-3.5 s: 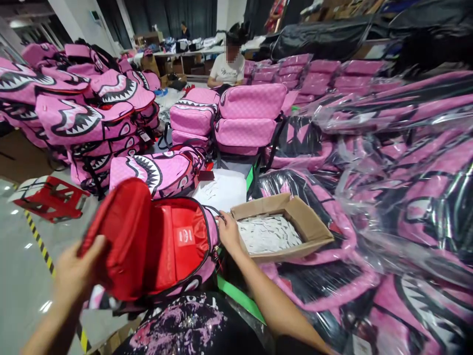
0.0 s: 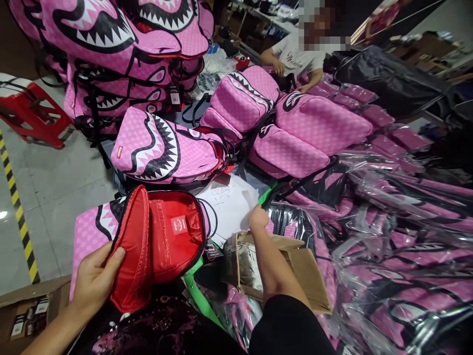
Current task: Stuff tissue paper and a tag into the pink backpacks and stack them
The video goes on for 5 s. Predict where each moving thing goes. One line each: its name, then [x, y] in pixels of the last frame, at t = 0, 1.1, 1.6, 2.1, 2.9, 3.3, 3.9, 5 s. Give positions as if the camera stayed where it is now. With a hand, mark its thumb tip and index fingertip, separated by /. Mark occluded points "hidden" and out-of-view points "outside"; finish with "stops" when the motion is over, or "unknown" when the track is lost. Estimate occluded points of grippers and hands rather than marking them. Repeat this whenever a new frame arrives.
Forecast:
pink shark-mouth backpack: [144, 242] [129, 254] [131, 254] [138, 246] [141, 247] [136, 253] [147, 251] [133, 245]
white tissue paper sheet: [233, 205] [235, 209] [251, 192] [234, 202] [238, 202] [237, 196] [243, 196] [200, 221]
left hand: [126, 251]/[127, 250] [123, 253]/[128, 260] [127, 252]/[130, 257] [135, 249]/[135, 258] [137, 250]/[137, 258] [139, 250]/[136, 264] [143, 252]/[138, 265] [130, 254]/[127, 270]
right hand: [256, 212]/[255, 211] [255, 200]/[253, 198] [262, 183]/[263, 180] [246, 208]/[245, 210] [252, 197]/[254, 199] [239, 191]/[240, 194] [235, 200]/[235, 198] [179, 233]/[177, 216]

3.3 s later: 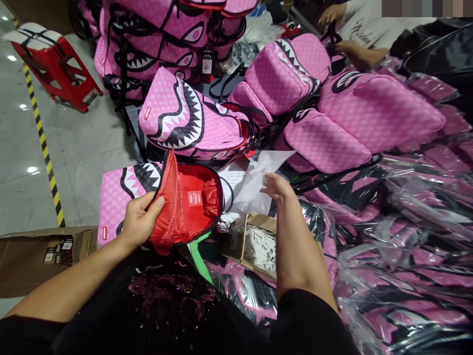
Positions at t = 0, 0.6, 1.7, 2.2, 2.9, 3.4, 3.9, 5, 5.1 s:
pink shark-mouth backpack: [161, 204] [170, 205] [158, 199] [160, 194] [163, 193] [171, 204] [171, 205] [173, 202] [174, 202]
white tissue paper sheet: [259, 177] [272, 171] [215, 197] [212, 195] [210, 193] [206, 189] hidden [208, 197] [208, 198]
left hand: [165, 201]/[160, 214] [167, 204]/[161, 216] [155, 205]/[151, 218] [161, 205]/[157, 220] [163, 203]/[164, 216] [153, 205]/[152, 190] unknown
right hand: [261, 173]/[261, 176] [261, 175]/[261, 173] [192, 204]/[192, 189] [187, 196]/[184, 183] [186, 213]/[181, 196] [192, 214]/[187, 198] [219, 201]/[217, 201] [224, 202]/[223, 205] [225, 202]/[224, 205]

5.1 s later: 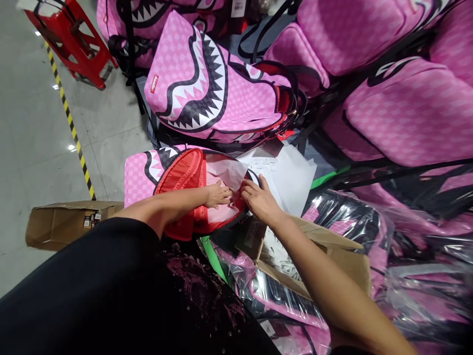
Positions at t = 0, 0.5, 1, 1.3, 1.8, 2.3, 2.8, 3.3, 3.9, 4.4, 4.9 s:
pink shark-mouth backpack: [185, 189] [187, 189] [187, 189] [187, 189] [187, 190] [188, 193] [185, 200] [189, 196] [185, 193] [181, 192] [179, 188]
white tissue paper sheet: [224, 187] [224, 186] [223, 196] [221, 196] [219, 192] [218, 196] [214, 193] hidden hidden hidden hidden
left hand: [218, 208]/[228, 204] [224, 207]/[230, 203] [227, 191]/[233, 183] [222, 193]/[232, 176] [217, 194]/[231, 174] [226, 186]/[234, 170] [189, 165]/[193, 155] [141, 194]/[132, 190] [141, 194]/[140, 192] [142, 194]/[142, 191] unknown
right hand: [243, 195]/[241, 198] [244, 194]/[242, 198] [245, 195]/[241, 198] [247, 196]/[241, 198] [218, 204]/[228, 193] [218, 206]/[223, 194] [222, 215]/[229, 194] [220, 240]/[216, 235] [208, 216]/[212, 214] [201, 218]/[202, 215] [201, 214]/[202, 210]

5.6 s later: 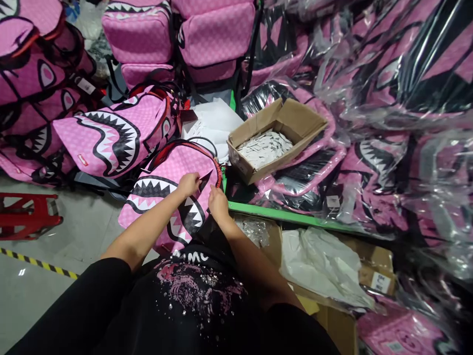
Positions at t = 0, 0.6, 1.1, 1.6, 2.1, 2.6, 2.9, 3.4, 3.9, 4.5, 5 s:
pink shark-mouth backpack: [174, 197] [173, 196] [174, 196] [172, 197] [174, 195] [176, 203] [135, 209] [162, 225] [153, 198] [150, 208] [143, 183]
left hand: [200, 182]/[201, 181] [200, 182]/[202, 182] [200, 212]/[193, 193] [196, 218]/[189, 201] [196, 217]/[190, 200] [201, 226]/[187, 200] [193, 213]/[136, 186] [155, 246]/[113, 233] [96, 176]/[113, 179] [83, 188]/[94, 197] [99, 144]/[104, 169]
right hand: [211, 193]/[207, 186] [205, 186]/[203, 182] [211, 186]/[211, 188] [208, 186]/[209, 184] [210, 214]/[208, 215] [225, 165]/[224, 162] unknown

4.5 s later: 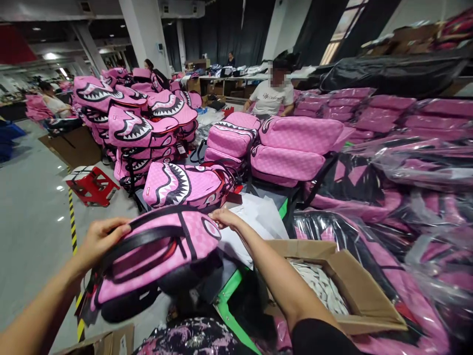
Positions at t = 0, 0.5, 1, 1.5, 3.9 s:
pink shark-mouth backpack: [155, 256] [154, 243] [130, 243] [123, 253] [234, 77]
left hand: [136, 224]/[136, 227] [158, 210]/[152, 217] [159, 194]/[153, 210] [140, 232]/[148, 232] [221, 130]/[225, 121]
right hand: [209, 213]/[217, 217] [198, 208]/[198, 211] [149, 244]/[157, 255] [148, 259]/[147, 264] [241, 110]/[232, 120]

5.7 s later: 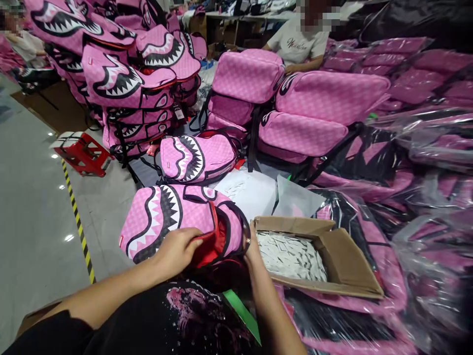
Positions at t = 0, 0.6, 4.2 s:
pink shark-mouth backpack: [183, 223] [176, 227] [195, 220]
left hand: [198, 238]/[201, 242] [158, 254]/[178, 236] [186, 219]/[176, 206]
right hand: [242, 224]/[239, 217] [215, 195]/[210, 191] [312, 211]/[315, 210]

